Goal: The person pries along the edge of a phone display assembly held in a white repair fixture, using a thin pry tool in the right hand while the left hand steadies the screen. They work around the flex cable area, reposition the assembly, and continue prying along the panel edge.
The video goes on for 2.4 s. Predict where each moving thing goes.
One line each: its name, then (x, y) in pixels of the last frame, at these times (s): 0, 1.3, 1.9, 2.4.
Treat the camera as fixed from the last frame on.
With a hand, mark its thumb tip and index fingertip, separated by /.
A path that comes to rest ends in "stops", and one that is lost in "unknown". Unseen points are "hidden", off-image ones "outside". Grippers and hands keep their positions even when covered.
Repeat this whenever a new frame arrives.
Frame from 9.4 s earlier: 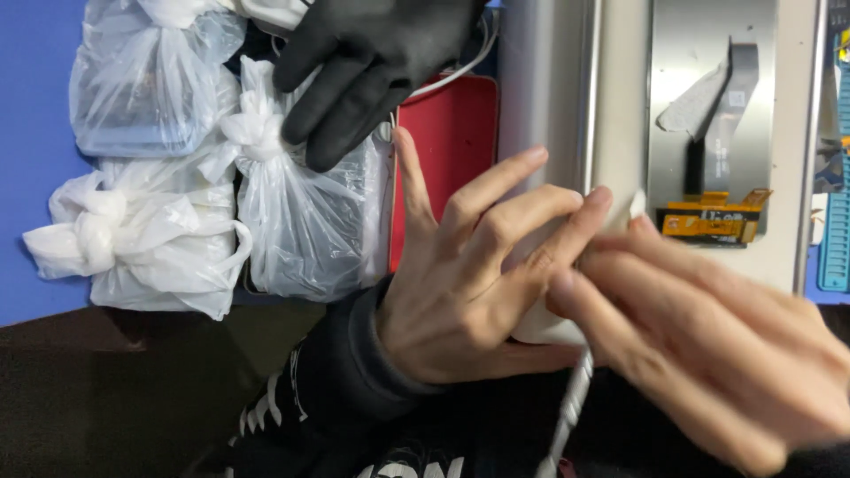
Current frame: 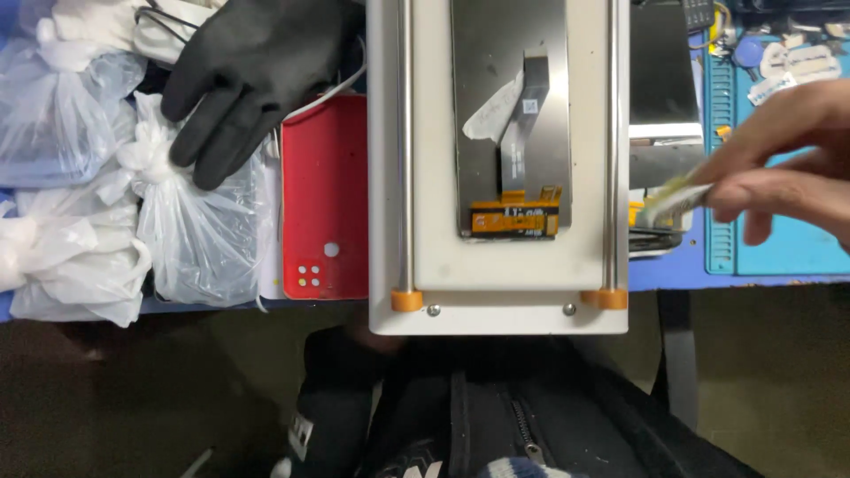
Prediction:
small folded white cloth: (672, 202) hidden (603, 198) outside
left hand: (417, 472)/(421, 462) (560, 297)/(528, 248) (564, 305)/(533, 251) (568, 315)/(537, 260)
right hand: (731, 176)/(715, 172) (659, 91)/(614, 93) (660, 117)/(651, 115) (690, 33)/(676, 45)

